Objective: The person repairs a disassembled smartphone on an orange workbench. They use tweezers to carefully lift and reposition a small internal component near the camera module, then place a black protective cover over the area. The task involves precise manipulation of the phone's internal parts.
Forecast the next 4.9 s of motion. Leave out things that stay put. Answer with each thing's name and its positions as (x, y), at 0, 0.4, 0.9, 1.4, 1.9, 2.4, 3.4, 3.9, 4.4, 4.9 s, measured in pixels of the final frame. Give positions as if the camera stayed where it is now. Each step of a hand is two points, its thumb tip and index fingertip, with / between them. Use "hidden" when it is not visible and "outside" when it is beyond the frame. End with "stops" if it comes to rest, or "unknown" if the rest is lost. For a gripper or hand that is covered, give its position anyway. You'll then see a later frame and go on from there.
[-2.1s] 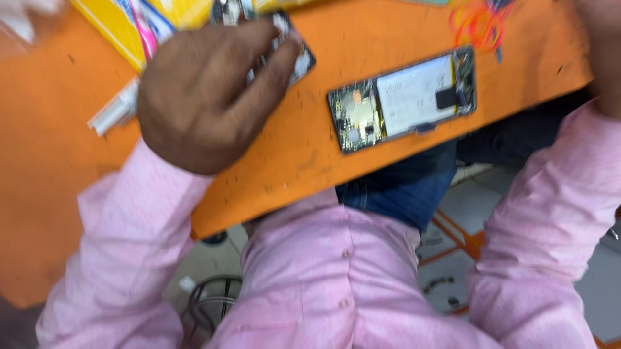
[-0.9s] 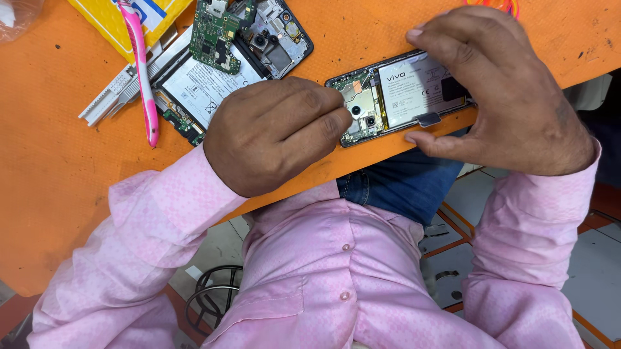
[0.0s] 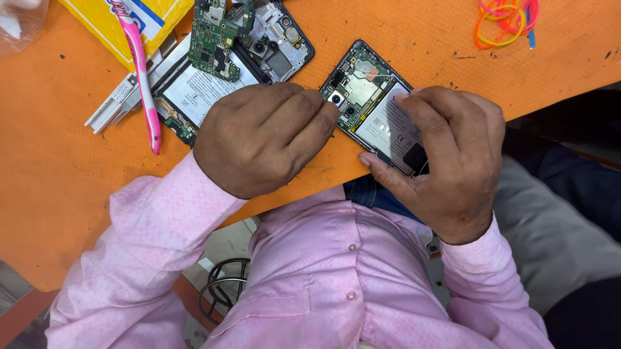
opened Vivo smartphone: (386, 116) (385, 117) (387, 119) (385, 118) (385, 116) (385, 115) (385, 115) (381, 123) (379, 125) (377, 128)
left hand: (321, 121)/(329, 106) (325, 119)/(333, 105) (317, 128)/(325, 107) (307, 136)/(328, 110) (307, 135)/(329, 109) (304, 135)/(325, 108) (307, 137)/(323, 112) (314, 132)/(326, 104) (322, 139)/(344, 88) (320, 138)/(342, 93)
right hand: (364, 154)/(402, 101) (346, 162)/(371, 108) (333, 172)/(361, 106) (330, 173)/(356, 105) (329, 171)/(355, 105) (329, 169)/(355, 103) (369, 151)/(400, 109) (344, 170)/(373, 104) (325, 165)/(362, 91) (343, 134)/(363, 81)

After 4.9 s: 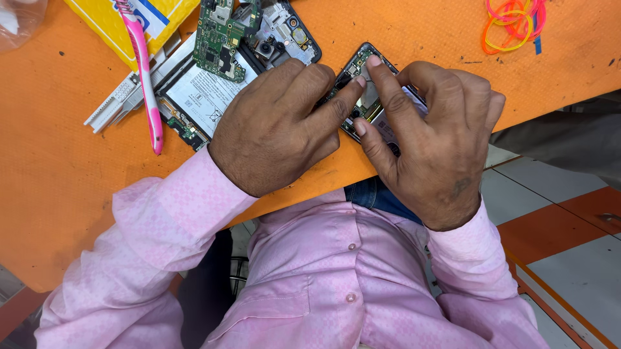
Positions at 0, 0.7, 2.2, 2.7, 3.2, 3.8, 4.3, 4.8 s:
opened Vivo smartphone: (390, 118) (388, 121) (392, 117) (390, 120) (387, 127) (387, 134) (390, 135) (384, 134)
left hand: (331, 128)/(357, 82) (331, 130)/(348, 88) (325, 128)/(345, 92) (341, 131)/(352, 101) (329, 107)/(351, 86) (345, 103)/(352, 84) (347, 115)/(359, 92) (343, 112)/(354, 96)
right hand: (355, 124)/(379, 70) (384, 128)/(375, 76) (389, 162)/(416, 94) (395, 163)/(411, 107) (398, 168)/(409, 114) (405, 133)/(418, 116) (392, 128)/(414, 103) (399, 110)/(403, 100)

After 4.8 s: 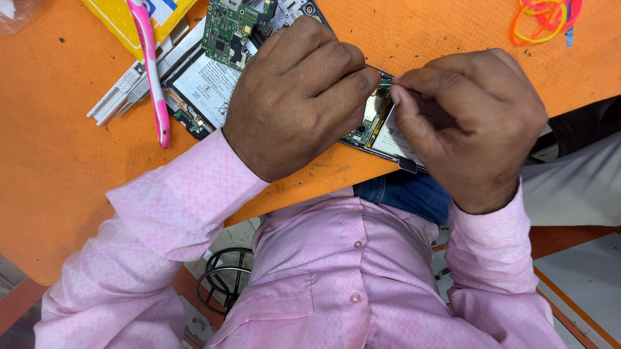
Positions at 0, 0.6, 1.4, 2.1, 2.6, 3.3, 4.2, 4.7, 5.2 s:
opened Vivo smartphone: (394, 120) (392, 121) (390, 120) (388, 115) (389, 114) (389, 111) (383, 125) (372, 126) (372, 120)
metal tweezers: (146, 81) (146, 81) (146, 81) (146, 81) (146, 81) (146, 81) (146, 81) (146, 81) (125, 79)
white utility knife: (126, 83) (126, 83) (126, 83) (126, 83) (126, 83) (126, 83) (126, 83) (126, 83) (93, 89)
left hand: (353, 97)/(364, 79) (351, 92)/(359, 74) (356, 101)/(365, 79) (357, 103)/(363, 73) (356, 92)/(363, 67) (352, 105)/(365, 72) (118, 74)/(110, 38) (67, 131)/(49, 114) (64, 151)/(53, 147)
right hand: (409, 96)/(413, 85) (399, 83)/(407, 73) (421, 110)/(414, 94) (409, 117)/(390, 87) (405, 117)/(392, 86) (416, 122)/(397, 83) (419, 107)/(393, 84) (424, 109)/(398, 85) (434, 108)/(415, 86)

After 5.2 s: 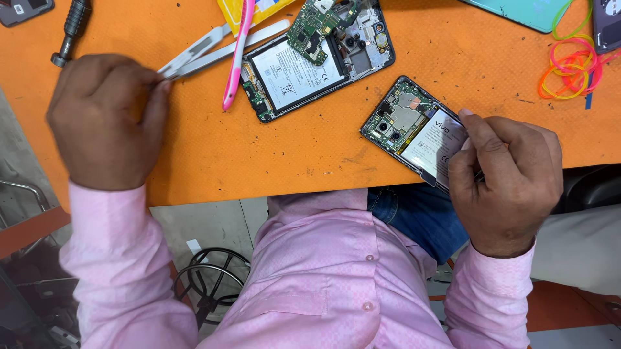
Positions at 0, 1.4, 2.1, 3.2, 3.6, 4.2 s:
opened Vivo smartphone: (427, 139) (474, 143) (448, 145) stops
metal tweezers: (231, 49) (419, 213) (320, 154) (389, 89) (395, 114) (389, 126)
left hand: (153, 95)/(148, 89) (379, 197)/(415, 180) (358, 133)/(358, 120) (430, 116)/(426, 98) (434, 124)/(441, 105) (435, 123)/(446, 106)
right hand: (478, 145)/(469, 121) (420, 225)/(453, 219) (453, 146)/(453, 112) (440, 145)/(450, 122) stops

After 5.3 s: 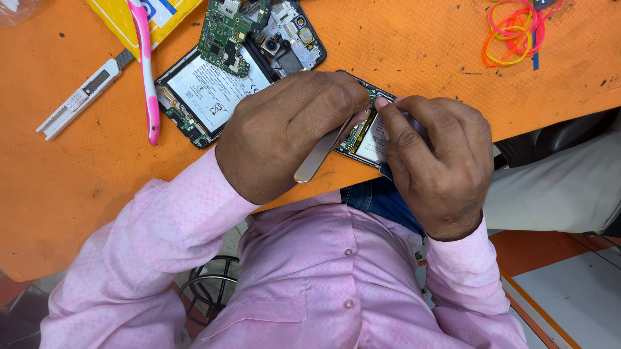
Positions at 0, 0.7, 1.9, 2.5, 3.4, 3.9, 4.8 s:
metal tweezers: (325, 147) (299, 137) (317, 128) (314, 131) (313, 134) (314, 134) (278, 127)
left hand: (359, 123)/(361, 96) (346, 100)/(340, 89) (360, 114)/(358, 96) (360, 113)/(356, 95) (358, 110)/(357, 91) (360, 112)/(359, 92) (348, 92)/(328, 82)
right hand: (391, 130)/(383, 102) (392, 129)/(378, 98) (386, 135)/(375, 104) (382, 142)/(373, 110) (384, 137)/(377, 101) (382, 136)/(376, 101) (386, 137)/(379, 96)

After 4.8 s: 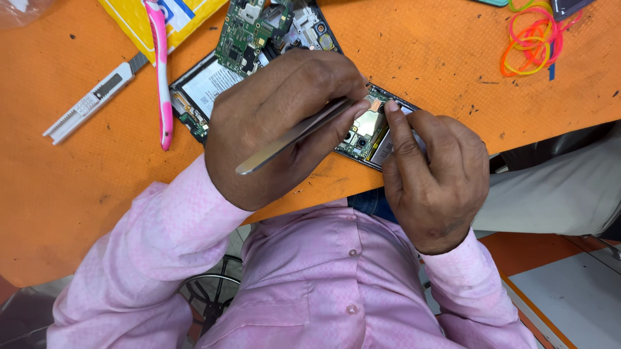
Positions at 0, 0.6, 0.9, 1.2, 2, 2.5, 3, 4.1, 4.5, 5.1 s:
opened Vivo smartphone: (394, 139) (393, 139) (391, 139) (390, 140) (391, 143) (391, 143) (390, 143) (390, 142) (397, 141) (415, 139)
metal tweezers: (294, 136) (296, 120) (297, 86) (298, 81) (303, 77) (305, 79) (310, 81) (324, 79) (303, 67) (326, 68)
left hand: (366, 102)/(348, 92) (359, 102)/(344, 87) (356, 93)/(337, 75) (357, 95)/(345, 69) (355, 96)/(346, 73) (357, 99)/(344, 74) (359, 104)/(346, 80) (348, 95)/(325, 83) (350, 103)/(336, 73) (364, 119)/(353, 89)
right hand: (397, 144)/(392, 104) (399, 142)/(382, 99) (396, 140)/(378, 98) (394, 144)/(379, 99) (393, 144)/(378, 100) (390, 146)/(378, 101) (391, 146)/(378, 100) (372, 174)/(378, 106) (399, 182)/(373, 106) (409, 186)/(378, 121)

